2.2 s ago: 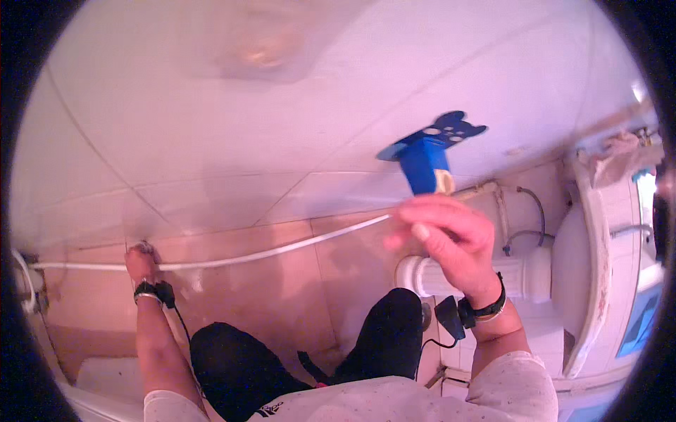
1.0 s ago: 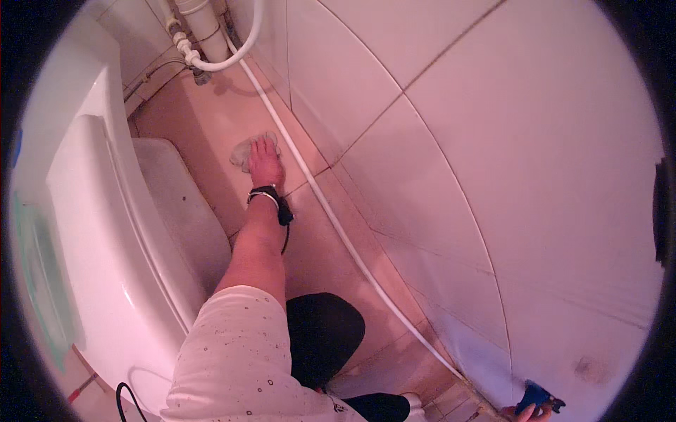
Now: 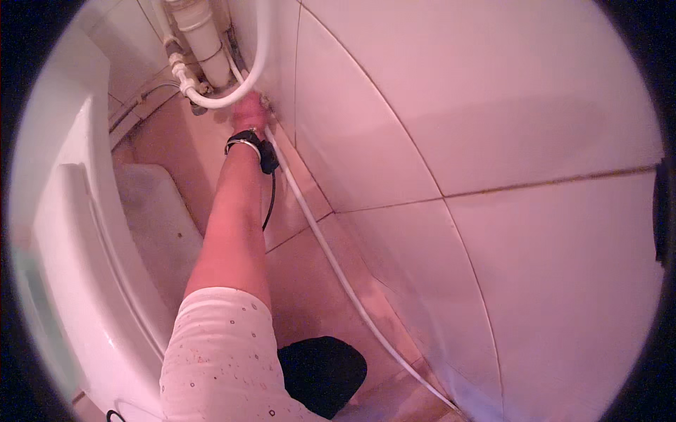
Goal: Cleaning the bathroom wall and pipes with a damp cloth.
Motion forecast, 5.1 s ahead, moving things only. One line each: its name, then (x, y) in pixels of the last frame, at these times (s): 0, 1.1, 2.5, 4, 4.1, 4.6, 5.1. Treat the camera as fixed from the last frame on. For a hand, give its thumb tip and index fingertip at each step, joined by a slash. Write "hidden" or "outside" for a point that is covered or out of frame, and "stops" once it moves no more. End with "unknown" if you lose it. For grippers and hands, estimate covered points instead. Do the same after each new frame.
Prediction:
gray cleaning cloth: (257, 105) (330, 255) (257, 120) (248, 122) (259, 120) (298, 193) (337, 228)
left hand: (261, 98)/(259, 91) (339, 260)/(345, 256) (266, 124)/(268, 110) (258, 123)/(258, 110) (266, 124)/(268, 111) (310, 209)/(317, 186) (331, 245)/(354, 226)
right hand: outside outside outside outside (564, 411)/(580, 400) (566, 393)/(581, 373) outside/(508, 413)

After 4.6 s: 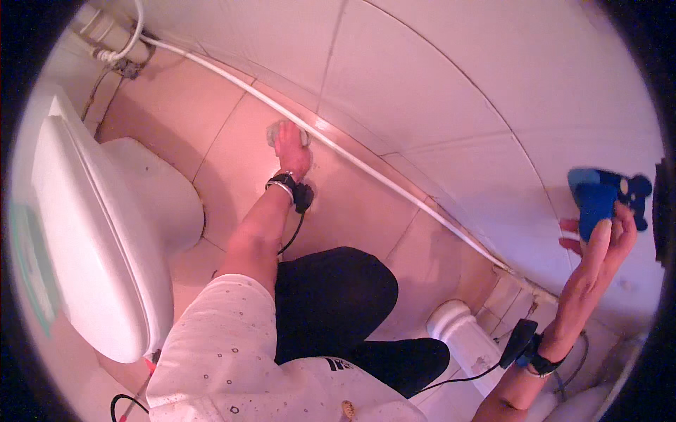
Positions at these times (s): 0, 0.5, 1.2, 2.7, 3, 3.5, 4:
gray cleaning cloth: (285, 134) (333, 148) (284, 150) (291, 144) (360, 173) (393, 227) (368, 220)
left hand: (302, 143)/(299, 121) (335, 166)/(347, 140) (287, 149)/(291, 141) (309, 140)/(311, 129) (373, 181)/(384, 169) (395, 242)/(408, 243) (369, 226)/(381, 218)
right hand: (608, 217)/(615, 200) (548, 281)/(559, 261) (508, 326)/(511, 316) (463, 323)/(466, 318) (467, 332)/(467, 325) (463, 339)/(465, 333) (458, 341)/(462, 336)

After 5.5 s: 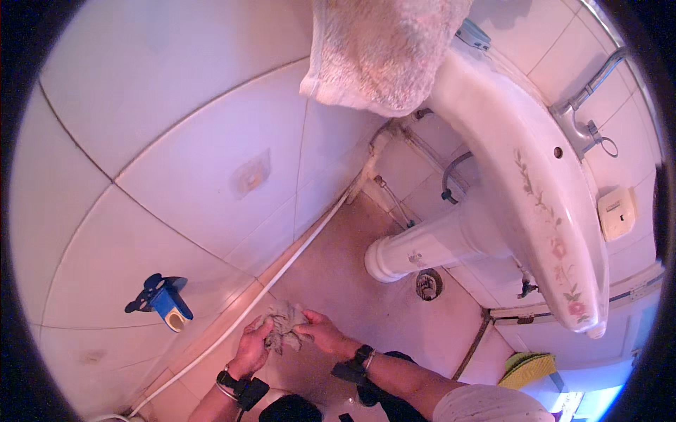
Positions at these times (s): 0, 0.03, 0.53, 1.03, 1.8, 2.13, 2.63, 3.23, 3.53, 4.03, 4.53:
gray cleaning cloth: (283, 325) (283, 326) (267, 348) (542, 295) (484, 225) (496, 247) (496, 259) (484, 266) (483, 268) (531, 254) (529, 230)
left hand: (270, 317)/(279, 314) (269, 318)/(278, 315) (246, 346)/(258, 339) (518, 257)/(478, 233) (505, 213)/(489, 190) (496, 220)/(481, 203) (496, 219)/(483, 205) (512, 224)/(492, 217) (506, 229)/(485, 213) (539, 204)/(510, 224) (514, 229)/(495, 210)
right hand: (295, 325)/(290, 317) (295, 327)/(290, 318) (275, 348)/(274, 335) (565, 319)/(570, 248) (510, 237)/(498, 225) (513, 231)/(506, 230) (516, 239)/(509, 239) (506, 247)/(498, 248) (500, 247)/(496, 239) (524, 232)/(517, 232) (550, 204)/(530, 201)

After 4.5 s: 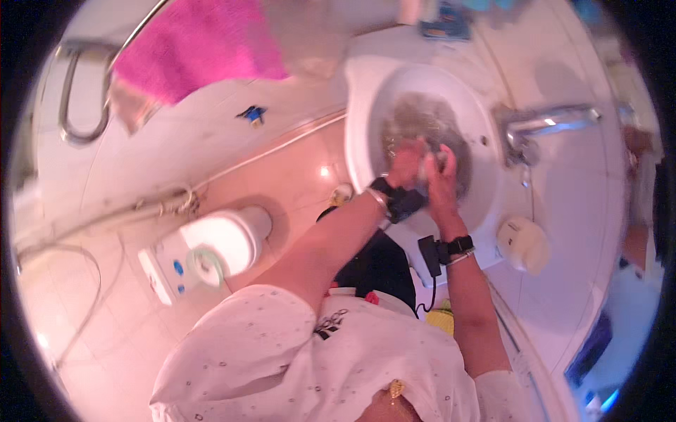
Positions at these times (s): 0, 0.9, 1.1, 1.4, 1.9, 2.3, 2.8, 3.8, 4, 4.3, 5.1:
gray cleaning cloth: (426, 164) (445, 168) (421, 155) (427, 154) (430, 165) (417, 178) (423, 158) (421, 156) (422, 172) (406, 163) (426, 173)
left hand: (425, 158)/(422, 141) (443, 148)/(429, 137) (411, 130)/(417, 137) (425, 146)/(422, 144) (427, 152)/(426, 158) (422, 156)/(412, 139) (420, 145)/(419, 144) (418, 153)/(410, 137) (425, 156)/(415, 145) (406, 137)/(417, 152) (425, 152)/(422, 157)
right hand: (429, 152)/(435, 147) (446, 163)/(445, 152) (415, 162)/(416, 151) (425, 152)/(436, 140) (432, 147)/(434, 155) (421, 170)/(424, 165) (420, 164)/(426, 148) (426, 171)/(428, 162) (424, 174)/(421, 164) (405, 169)/(407, 157) (433, 150)/(434, 157)

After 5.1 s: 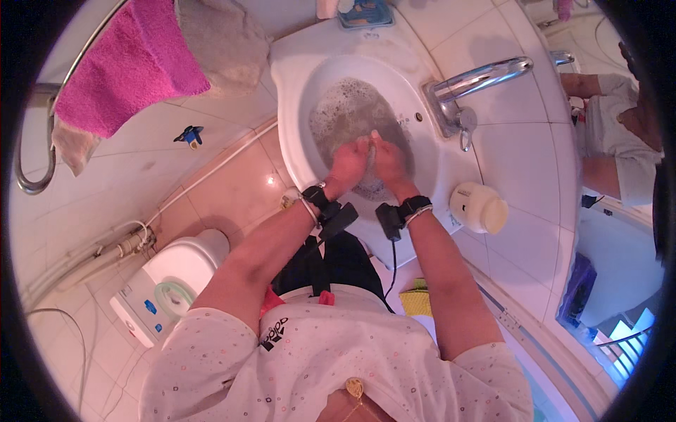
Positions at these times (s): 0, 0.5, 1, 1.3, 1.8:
gray cleaning cloth: (371, 158) (365, 151) (368, 130) (361, 148) (378, 141)
left hand: (367, 138)/(364, 143) (370, 138)/(359, 126) (349, 110)/(366, 127) (352, 111)/(381, 122) (379, 143)/(373, 122)
right hand: (374, 134)/(377, 141) (366, 161)/(365, 154) (377, 125)/(379, 123) (363, 150)/(371, 141) (374, 142)/(357, 132)

